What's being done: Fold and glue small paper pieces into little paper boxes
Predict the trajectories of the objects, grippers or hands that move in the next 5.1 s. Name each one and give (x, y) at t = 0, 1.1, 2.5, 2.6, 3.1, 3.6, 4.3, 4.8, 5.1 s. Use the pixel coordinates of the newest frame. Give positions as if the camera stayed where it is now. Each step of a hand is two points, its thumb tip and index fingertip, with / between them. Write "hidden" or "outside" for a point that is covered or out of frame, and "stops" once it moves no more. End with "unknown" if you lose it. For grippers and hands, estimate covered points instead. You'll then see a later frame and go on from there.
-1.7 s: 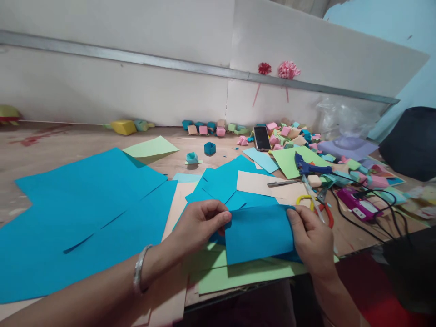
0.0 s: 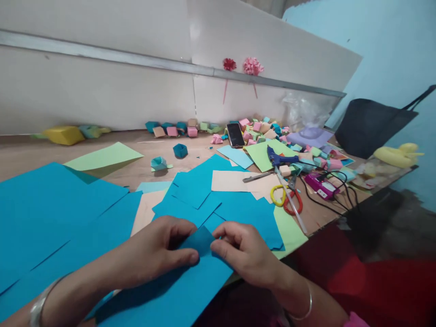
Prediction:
small blue paper piece: (178, 283) (198, 217) (187, 205) (187, 205) (186, 204) (188, 204) (188, 203) (189, 202) hidden
metal craft knife: (258, 176) (253, 179) (212, 193) (212, 193) (213, 194) (211, 193) (214, 200) (215, 204) (215, 206)
left hand: (201, 258)/(186, 263) (207, 234)/(202, 231) (195, 219)/(187, 196) (194, 218)/(188, 195) (195, 218)/(192, 201) (195, 218)/(190, 201) (195, 218)/(190, 198) (196, 219)/(189, 197) unknown
right hand: (211, 245)/(211, 249) (257, 181)/(254, 179) (219, 186)/(222, 191) (219, 187)/(222, 191) (220, 188)/(222, 191) (219, 186)/(222, 189) (221, 198)/(221, 198) (225, 202)/(223, 206) (227, 207)/(227, 208)

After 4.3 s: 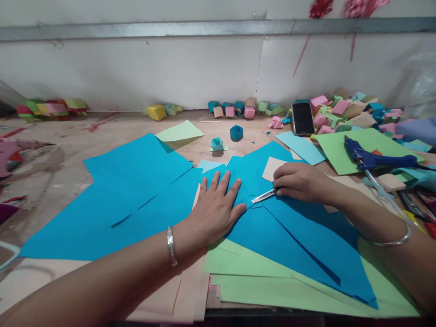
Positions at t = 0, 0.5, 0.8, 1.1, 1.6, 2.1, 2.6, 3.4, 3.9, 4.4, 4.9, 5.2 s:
small blue paper piece: (240, 187) (240, 187) hidden hidden hidden (242, 186) (239, 188) (236, 191) (232, 192) (232, 193) (225, 196) (225, 196)
metal craft knife: (270, 193) (272, 199) (273, 202) (272, 205) (272, 208) (268, 210) (263, 214) (255, 219) (255, 221) (241, 234) (321, 159) (321, 159)
right hand: (277, 192)/(275, 191) (282, 199)/(278, 201) (284, 205)/(282, 205) (289, 213)/(273, 209) (288, 213)/(268, 210) (281, 214)/(261, 211) (276, 218)/(256, 215) (269, 223)/(251, 222) (267, 222)/(250, 225) (263, 230)/(241, 233) (255, 208)/(243, 199) (246, 212)/(254, 218)

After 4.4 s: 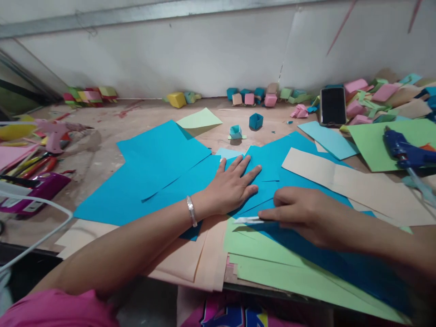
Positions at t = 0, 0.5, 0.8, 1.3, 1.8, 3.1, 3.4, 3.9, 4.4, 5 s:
small blue paper piece: (252, 179) (246, 180) (246, 180) (266, 153) (265, 171) (260, 182) (259, 180) (249, 184) (230, 155) (233, 152)
metal craft knife: (256, 220) (352, 151) stops
left hand: (259, 188)/(262, 168) (232, 148)/(234, 134) (228, 145)/(229, 136) (243, 153)/(238, 138) (249, 158)/(240, 129) (242, 174)/(241, 176) (239, 178)/(239, 182) (232, 172)/(238, 172) (216, 152)/(217, 152) (215, 151)/(215, 151)
right hand: (282, 218)/(257, 219) (273, 196)/(261, 187) (264, 199)/(270, 207) (298, 158)/(295, 161) (299, 161)/(296, 160) (296, 179)/(282, 175) (287, 181)/(282, 183) (284, 180)/(282, 181) (252, 145)/(246, 136) (264, 192)/(255, 188)

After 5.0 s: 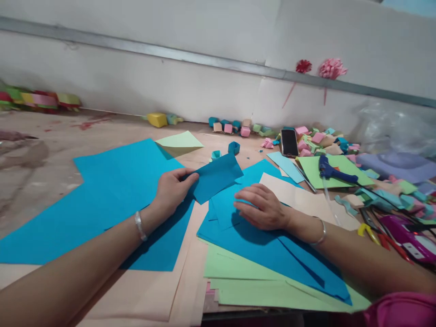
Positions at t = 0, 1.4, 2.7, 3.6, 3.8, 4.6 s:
small blue paper piece: (217, 177) (221, 197) (225, 200) stops
left hand: (200, 175)/(199, 175) (201, 190)/(204, 192) (203, 206)/(211, 207) (207, 206)/(211, 207) (210, 206)/(210, 209) (209, 205)/(205, 213)
right hand: (244, 212)/(236, 209) (239, 187)/(239, 189) (246, 201)/(244, 209) (251, 200)/(242, 204) (250, 198)/(245, 204) (246, 196)/(245, 205)

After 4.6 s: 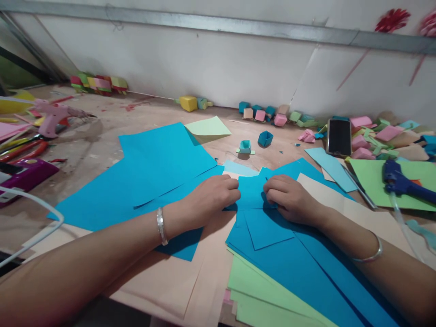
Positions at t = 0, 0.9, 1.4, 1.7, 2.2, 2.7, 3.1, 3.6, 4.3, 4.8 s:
small blue paper piece: (251, 195) (250, 198) (250, 199) (248, 201) (246, 202) (253, 202) (257, 200) (253, 201) (257, 201) (243, 201)
left hand: (233, 198)/(228, 206) (233, 199)/(226, 208) (228, 199)/(225, 208) (223, 198)/(223, 211) (216, 199)/(224, 214) (237, 207)/(240, 205) (239, 205)/(242, 205) (241, 206)/(249, 199) (241, 204)/(243, 199) (214, 200)/(202, 212)

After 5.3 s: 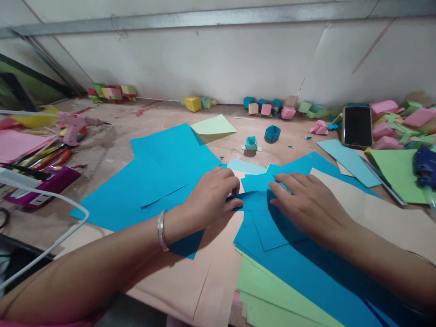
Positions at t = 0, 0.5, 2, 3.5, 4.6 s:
small blue paper piece: (255, 201) (285, 176) (260, 181) (261, 186) (259, 190)
left hand: (243, 203)/(235, 196) (262, 200)/(257, 196) (247, 192)/(233, 194) (257, 211)/(256, 206) (226, 219)/(217, 233)
right hand: (279, 196)/(280, 198) (263, 203)/(274, 216) (284, 174)/(288, 181) (277, 182)/(276, 189) (283, 183)/(272, 182)

